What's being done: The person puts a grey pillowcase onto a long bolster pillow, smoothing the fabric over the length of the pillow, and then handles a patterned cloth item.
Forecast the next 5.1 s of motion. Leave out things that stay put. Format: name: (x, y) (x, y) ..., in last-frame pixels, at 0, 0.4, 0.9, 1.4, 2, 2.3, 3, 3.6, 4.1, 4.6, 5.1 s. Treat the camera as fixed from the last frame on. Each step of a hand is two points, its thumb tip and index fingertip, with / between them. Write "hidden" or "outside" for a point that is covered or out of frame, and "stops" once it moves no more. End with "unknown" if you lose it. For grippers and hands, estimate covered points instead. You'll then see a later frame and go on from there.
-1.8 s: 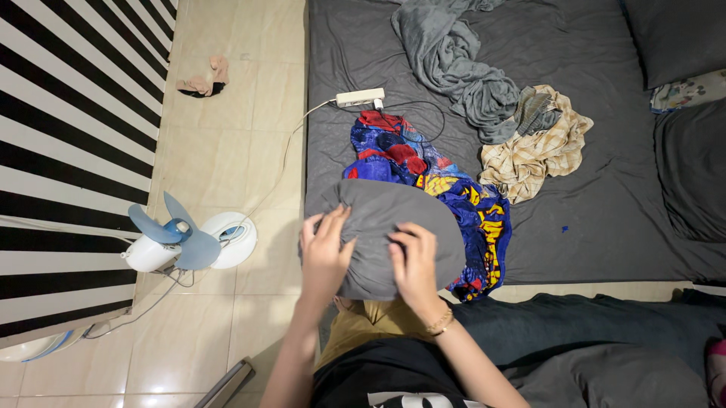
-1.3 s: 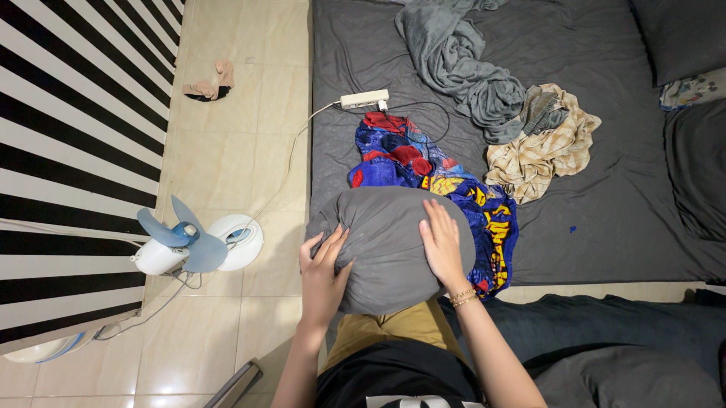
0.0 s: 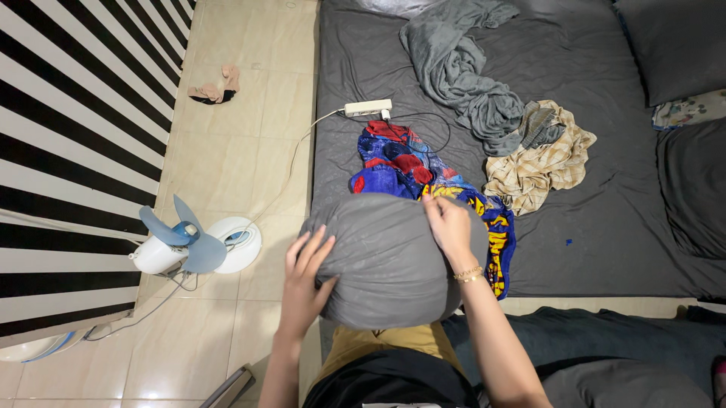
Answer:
grey bolster pillow: (388, 258) (387, 228) (387, 250) (388, 252) (392, 257) (391, 252) (375, 268) (362, 276) (358, 274) (360, 279) (392, 284)
left hand: (337, 278)/(334, 240) (303, 234)/(279, 207) (309, 250)/(304, 231) (303, 276)/(300, 257) (267, 253)/(261, 238) (251, 248)/(233, 220) (358, 263)/(356, 259) (351, 264)/(345, 266) (348, 268)/(344, 270) (345, 273)/(341, 279) (373, 249)/(362, 244)
right hand: (423, 200)/(430, 213) (434, 227)/(436, 243) (409, 242)/(417, 240) (408, 212)/(404, 197) (389, 242)/(412, 235) (387, 219)/(415, 230) (367, 250)/(379, 262) (420, 237)/(426, 213) (360, 274)/(355, 248) (379, 233)/(394, 218) (376, 279)/(393, 280)

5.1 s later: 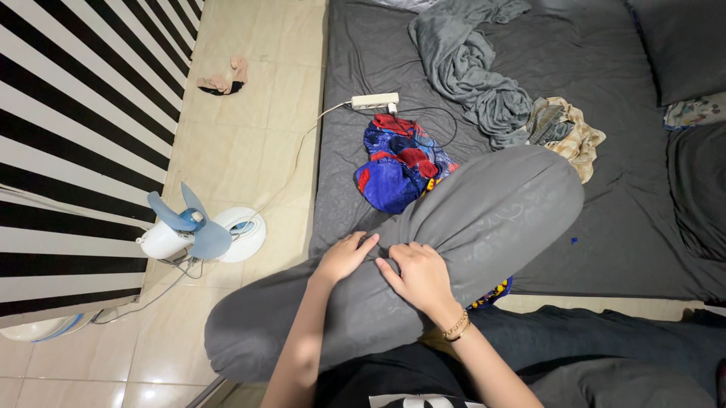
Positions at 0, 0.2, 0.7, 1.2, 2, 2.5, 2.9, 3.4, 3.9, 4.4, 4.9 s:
grey bolster pillow: (395, 270) (396, 270) (363, 254) (373, 262) (375, 266) (395, 274) (408, 279) (397, 282) (390, 277) (382, 280) (380, 257)
left hand: (377, 236)/(365, 232) (377, 239)/(367, 251) (378, 249)/(370, 259) (369, 269)/(365, 268) (371, 276)/(376, 266) (365, 269)/(368, 274) (390, 228)/(390, 222) (390, 250)/(371, 235) (377, 247)/(366, 245) (366, 253)/(355, 254) (357, 282)/(339, 286)
right hand: (378, 263)/(395, 265) (383, 261)/(399, 265) (369, 275)/(378, 275) (438, 237)/(447, 209) (421, 208)/(439, 180) (388, 231)/(401, 233) (364, 296)/(379, 296) (451, 224)/(465, 198) (385, 251)/(404, 218) (475, 177)/(495, 160) (481, 194)/(478, 212)

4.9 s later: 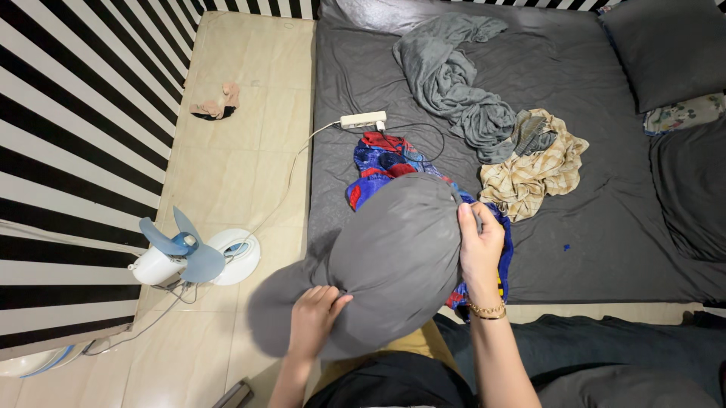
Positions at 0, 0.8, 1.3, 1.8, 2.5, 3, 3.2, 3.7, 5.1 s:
grey bolster pillow: (369, 272) (378, 273) (367, 275) (363, 279) (375, 284) (362, 295) (365, 302) (367, 307) (307, 325)
left hand: (348, 299)/(331, 304) (341, 233)/(350, 222) (389, 234)/(382, 198) (353, 257)/(359, 220) (355, 244)/(358, 239) (367, 258)/(348, 266) (384, 267)/(363, 273) (384, 279)/(365, 284) (289, 302)/(277, 309)
right hand: (463, 206)/(462, 223) (453, 239)/(451, 259) (437, 237)/(441, 258) (435, 241)/(435, 259) (484, 248)/(473, 265) (470, 226)/(478, 221) (408, 233)/(403, 225) (405, 262)/(410, 251) (270, 244)/(260, 220)

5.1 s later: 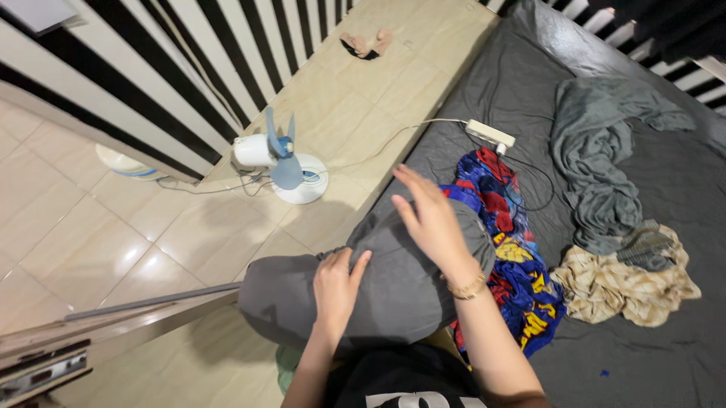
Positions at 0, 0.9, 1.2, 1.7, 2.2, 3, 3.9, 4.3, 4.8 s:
grey bolster pillow: (369, 283) (491, 273) (518, 279) (473, 283) (465, 279) (467, 280) (471, 272) (469, 270) (471, 264)
left hand: (366, 256)/(350, 253) (444, 211)/(427, 222) (466, 209)/(461, 218) (435, 248)/(438, 218) (422, 253)/(430, 227) (408, 232)/(420, 220) (424, 240)/(426, 204) (444, 273)/(433, 220) (436, 246)/(424, 210)
right hand: (395, 199)/(398, 173) (592, 288)/(605, 293) (584, 295)/(600, 310) (454, 282)/(471, 277) (510, 254)/(513, 236) (512, 265)/(498, 243) (446, 298)/(491, 267) (520, 288)/(495, 274) (467, 294)/(500, 264)

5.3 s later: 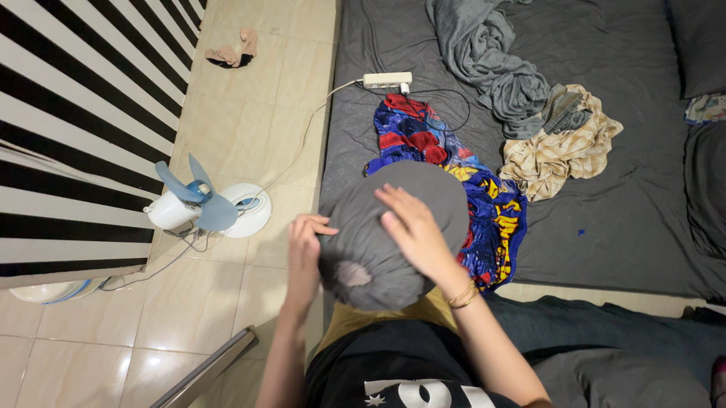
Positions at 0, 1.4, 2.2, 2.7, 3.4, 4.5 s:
grey bolster pillow: (395, 232) (389, 255) (575, 346) outside outside outside
left hand: (315, 237)/(333, 229) (366, 228)/(361, 219) (554, 311)/(543, 303) (654, 383)/(625, 375) outside outside
right hand: (389, 213)/(380, 193) (441, 245)/(455, 237) (626, 397)/(638, 390) outside outside outside

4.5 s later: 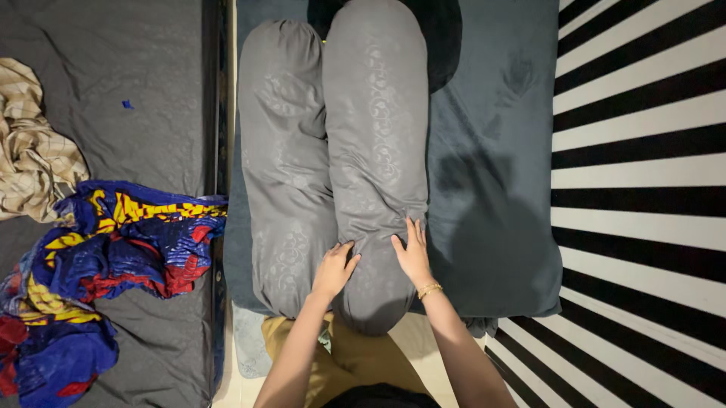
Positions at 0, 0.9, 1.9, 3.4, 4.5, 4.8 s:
beige plaid cloth: (32, 153) (32, 153) (32, 153) (5, 121) outside outside
left hand: (357, 255)/(350, 242) (193, 345)/(179, 318) outside outside outside outside
right hand: (392, 237)/(408, 215) (229, 315)/(218, 293) outside (43, 207)/(34, 186) outside outside

